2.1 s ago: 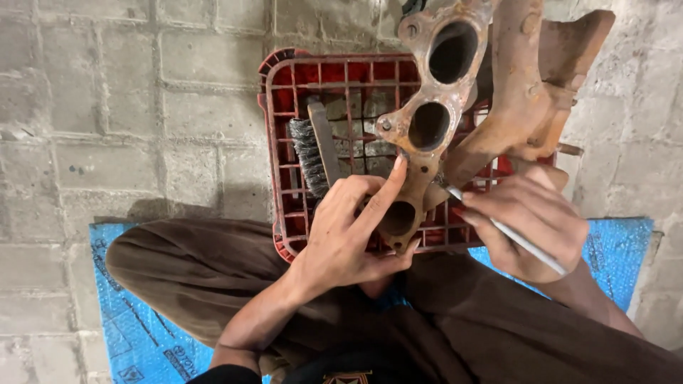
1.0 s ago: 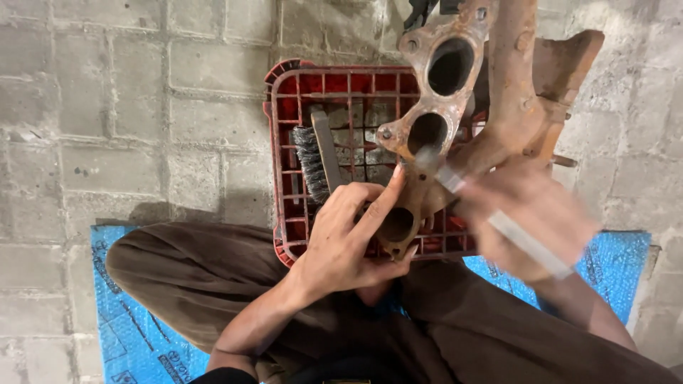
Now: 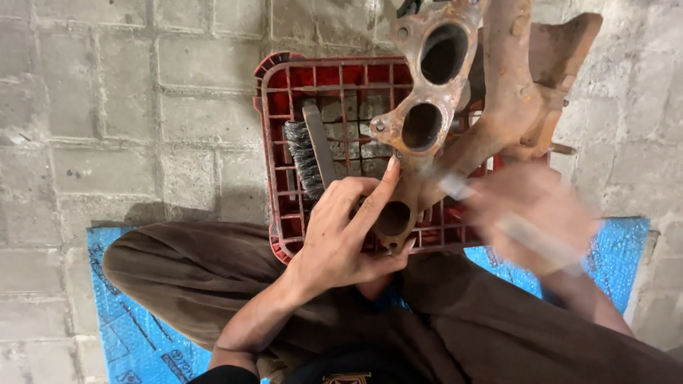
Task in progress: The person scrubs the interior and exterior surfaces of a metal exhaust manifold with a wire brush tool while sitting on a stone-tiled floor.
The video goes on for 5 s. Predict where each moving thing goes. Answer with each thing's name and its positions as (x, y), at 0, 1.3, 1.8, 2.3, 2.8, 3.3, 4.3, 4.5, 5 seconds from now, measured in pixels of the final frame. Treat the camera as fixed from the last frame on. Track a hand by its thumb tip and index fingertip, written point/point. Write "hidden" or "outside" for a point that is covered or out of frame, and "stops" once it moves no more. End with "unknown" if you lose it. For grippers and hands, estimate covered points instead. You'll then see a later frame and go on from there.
small silver-handled wire brush: (502, 221) (505, 226) (573, 197) (517, 226) (483, 238) (476, 246) (473, 251) (480, 241) (509, 233)
right hand: (484, 202)/(474, 198) (520, 217)/(508, 208) (549, 187)/(544, 181) (492, 211)/(483, 214) (459, 223)/(453, 220) (454, 230)/(449, 229) (453, 230)/(444, 227) (464, 224)/(451, 217) (470, 217)/(469, 214)

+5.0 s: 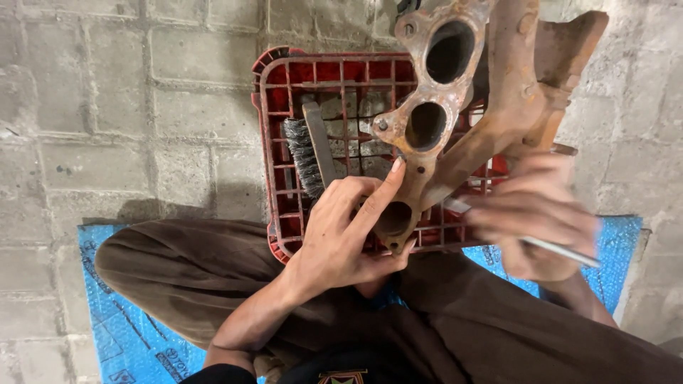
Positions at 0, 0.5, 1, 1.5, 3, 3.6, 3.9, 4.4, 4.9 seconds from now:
small silver-handled wire brush: (514, 231) (515, 212) (506, 209) (500, 224) (518, 228) (489, 250) (500, 249) (482, 249) (483, 246)
right hand: (475, 215)/(474, 212) (471, 201)/(469, 195) (467, 203)/(462, 197) (464, 204)/(462, 205) (480, 219)/(475, 219) (463, 242)/(462, 231) (476, 238)/(471, 237) (468, 230)/(476, 247) (463, 224)/(478, 242)

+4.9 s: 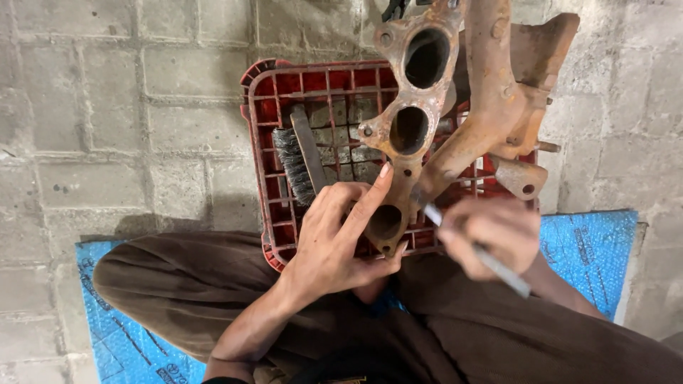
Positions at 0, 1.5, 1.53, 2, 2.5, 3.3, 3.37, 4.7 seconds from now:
small silver-handled wire brush: (473, 246) (471, 228) (468, 229) (487, 223) (493, 231) (484, 231) (476, 238) (489, 247)
right hand: (452, 226)/(468, 243) (446, 206)/(450, 210) (439, 207)/(448, 210) (470, 206)/(467, 221) (472, 204)/(487, 244) (461, 206)/(465, 229) (447, 209)/(470, 242) (454, 215)/(465, 240)

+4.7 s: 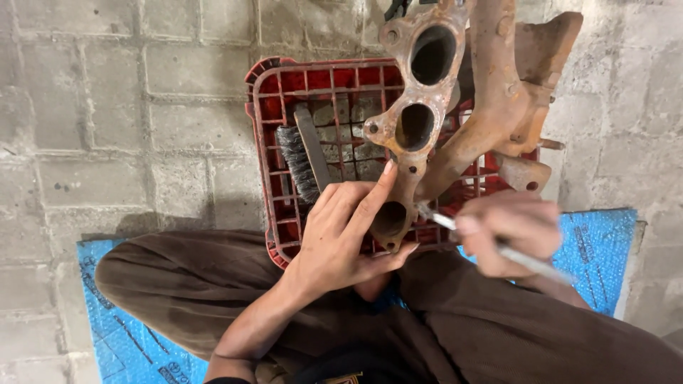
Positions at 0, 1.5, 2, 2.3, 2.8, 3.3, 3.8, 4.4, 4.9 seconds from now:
small silver-handled wire brush: (494, 244) (498, 222) (487, 221) (467, 231) (477, 230) (483, 225) (483, 222) (475, 242) (484, 232)
right hand: (458, 212)/(469, 238) (486, 179)/(476, 211) (482, 182)/(476, 218) (464, 207)/(454, 232) (473, 213)/(467, 227) (477, 206)/(477, 227) (477, 206)/(477, 225) (466, 208)/(461, 239) (479, 209)/(472, 228)

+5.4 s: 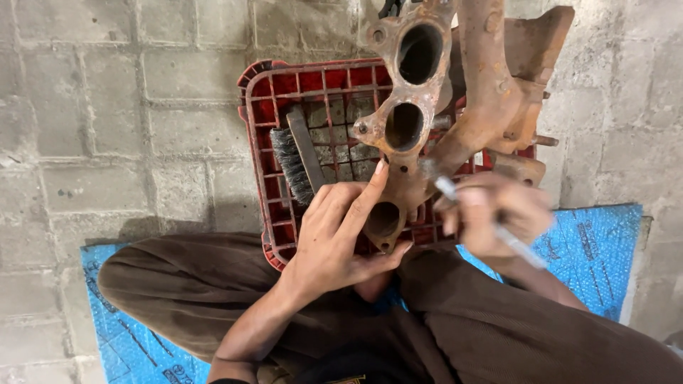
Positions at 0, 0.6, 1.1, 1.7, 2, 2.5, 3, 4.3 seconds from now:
small silver-handled wire brush: (486, 220) (554, 164) (542, 113) (541, 116) (552, 103) (534, 133) (577, 63) hidden
right hand: (478, 193)/(479, 222) (546, 137)/(519, 155) (521, 106)/(519, 111) (516, 114)/(518, 124) (520, 107)/(526, 119) (495, 134)/(495, 137) (541, 50)/(562, 39) unknown

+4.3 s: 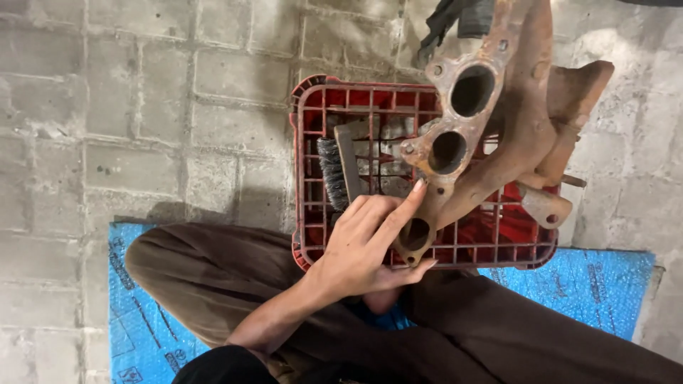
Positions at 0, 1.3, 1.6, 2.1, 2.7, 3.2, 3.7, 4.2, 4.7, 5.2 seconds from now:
small silver-handled wire brush: hidden (581, 134) (609, 98) (561, 195) (536, 224) (517, 241) (502, 255) (522, 219) (497, 222) (491, 245)

